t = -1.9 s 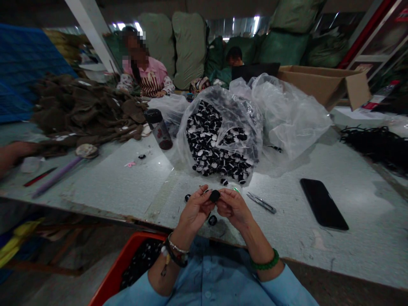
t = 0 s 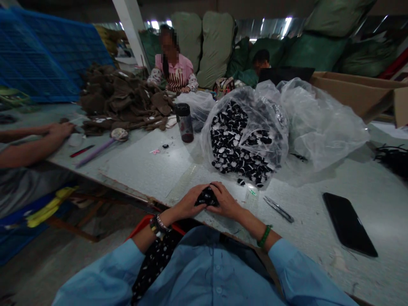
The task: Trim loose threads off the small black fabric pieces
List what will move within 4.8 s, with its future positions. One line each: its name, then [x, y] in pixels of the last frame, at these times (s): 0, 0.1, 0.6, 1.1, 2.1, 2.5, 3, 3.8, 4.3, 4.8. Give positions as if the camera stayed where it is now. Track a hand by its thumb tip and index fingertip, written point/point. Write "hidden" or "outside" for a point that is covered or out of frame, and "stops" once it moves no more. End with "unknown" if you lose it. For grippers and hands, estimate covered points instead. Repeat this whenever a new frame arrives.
small black fabric piece: [241, 182] [241, 182] [241, 182] [241, 182] [230, 186] [228, 186] [224, 185] [224, 182] stops
left hand: [206, 206]/[210, 187] [200, 206]/[205, 189] [122, 243]/[123, 225] [218, 206]/[223, 201] [230, 183]/[228, 173] [229, 184]/[226, 171] [224, 178]/[223, 171] [226, 181]/[228, 176] [226, 175]/[228, 171] [227, 170]/[223, 165]
right hand: [208, 209]/[209, 186] [202, 210]/[203, 188] [140, 243]/[145, 216] [247, 192]/[245, 187] [234, 184]/[232, 187] [234, 185]/[230, 187] [231, 181]/[229, 185] [232, 181]/[229, 185] [232, 178]/[230, 183] [234, 175]/[231, 178]

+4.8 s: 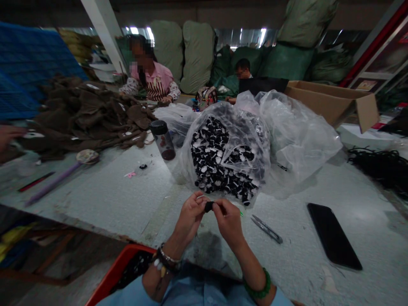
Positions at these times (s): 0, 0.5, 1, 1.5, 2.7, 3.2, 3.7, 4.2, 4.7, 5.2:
small black fabric piece: [209, 207] [214, 212] [216, 207] [213, 211] [218, 212] hidden hidden hidden hidden hidden
left hand: [207, 202]/[203, 193] [214, 205]/[210, 197] [214, 210]/[212, 206] [209, 208]/[210, 198] [211, 211]/[210, 202] [158, 261]/[157, 252] [186, 217]/[185, 216] [211, 204]/[211, 198] [212, 202]/[211, 199] [212, 208]/[210, 192]
right hand: [215, 206]/[212, 210] [220, 208]/[219, 211] [220, 206]/[220, 210] [220, 209]/[221, 213] [223, 212]/[224, 215] [226, 213]/[224, 218] [221, 184]/[219, 184] [223, 196]/[223, 197] [216, 203]/[215, 202] [215, 204]/[214, 208]

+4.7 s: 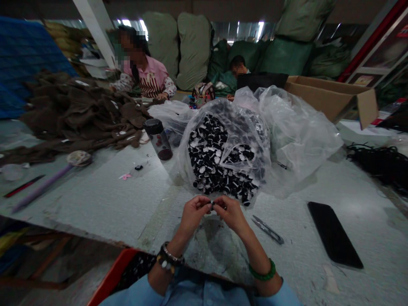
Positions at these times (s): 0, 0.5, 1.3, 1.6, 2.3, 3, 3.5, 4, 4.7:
small black fabric piece: [212, 205] [212, 205] [211, 208] [211, 209] [209, 210] [211, 213] [214, 213] [213, 223] [213, 215]
left hand: [212, 205]/[211, 201] [212, 211]/[209, 195] [209, 211]/[206, 198] [209, 211]/[207, 200] [213, 216]/[215, 205] [209, 207]/[203, 203] [212, 211]/[206, 199] [213, 216]/[211, 206] [213, 216]/[211, 209]
right hand: [216, 206]/[215, 204] [215, 207]/[213, 211] [216, 206]/[216, 216] [214, 212]/[215, 211] [216, 215]/[214, 215] [215, 211]/[214, 215] [221, 209]/[220, 213] [218, 223]/[217, 222] [213, 221]/[216, 222]

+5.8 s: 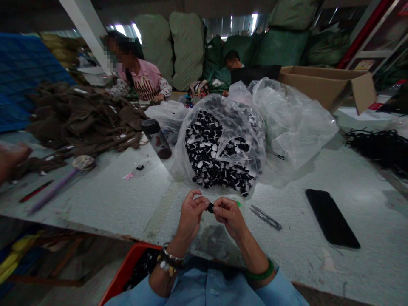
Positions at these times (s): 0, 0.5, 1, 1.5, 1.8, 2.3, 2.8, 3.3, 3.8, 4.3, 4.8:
small black fabric piece: [210, 207] [214, 210] [215, 209] [213, 212] [214, 214] [218, 207] [214, 210] [215, 212] [217, 215] stops
left hand: [209, 202]/[202, 193] [212, 206]/[205, 197] [211, 207]/[208, 197] [211, 205]/[206, 196] [212, 209]/[212, 200] [213, 207]/[206, 198] [210, 208]/[209, 199] [212, 207]/[208, 198] [213, 210]/[213, 202] [213, 209]/[208, 200] [214, 213]/[210, 201]
right hand: [215, 209]/[217, 211] [217, 209]/[220, 212] [221, 209]/[222, 210] [219, 210]/[219, 215] [219, 211]/[220, 214] [224, 206]/[224, 209] [221, 208]/[221, 212] [221, 211]/[222, 215] [222, 211]/[223, 216] [221, 216]/[222, 218] [223, 217]/[223, 220]

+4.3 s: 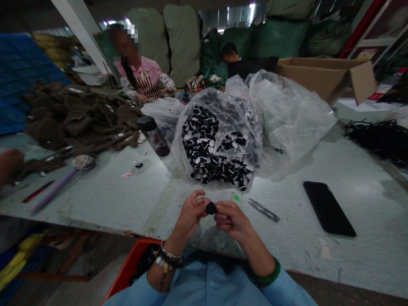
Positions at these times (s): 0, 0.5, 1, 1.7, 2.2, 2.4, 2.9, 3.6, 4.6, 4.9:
small black fabric piece: [211, 208] [213, 210] [169, 241] hidden hidden hidden hidden hidden hidden hidden
small black fabric piece: hidden hidden hidden [205, 186] [209, 188] [209, 192] [208, 197] [212, 199] [208, 194] [207, 198]
left hand: [210, 203]/[205, 194] [211, 206]/[207, 195] [167, 235]/[164, 225] [194, 198]/[191, 195] [202, 188]/[204, 183] [205, 191]/[205, 184] [202, 194]/[204, 191] [210, 204]/[210, 192] [206, 197]/[200, 191] [207, 200]/[205, 192]
right hand: [218, 209]/[219, 211] [219, 210]/[219, 213] [219, 199]/[216, 201] [211, 183]/[212, 184] [216, 188]/[216, 191] [214, 195]/[214, 198] [217, 198]/[211, 200] [216, 201]/[216, 201] [213, 198]/[215, 200] [213, 199]/[213, 204]

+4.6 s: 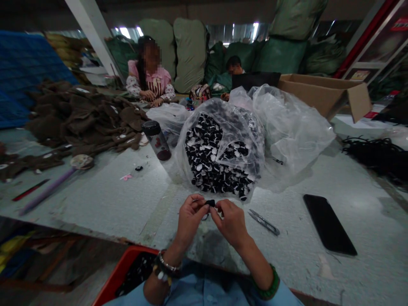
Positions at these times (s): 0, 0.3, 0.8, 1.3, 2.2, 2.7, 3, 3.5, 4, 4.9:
small black fabric piece: [210, 203] [209, 207] [210, 207] [214, 204] [213, 205] [214, 209] [215, 204] [216, 206] [214, 205] [216, 211]
left hand: [208, 206]/[203, 199] [209, 209]/[207, 201] [212, 212]/[216, 209] [211, 208]/[214, 208] [209, 200]/[202, 193] [211, 204]/[208, 194] [212, 204]/[206, 195] [213, 203]/[210, 201] [212, 204]/[206, 196] [213, 207]/[208, 197]

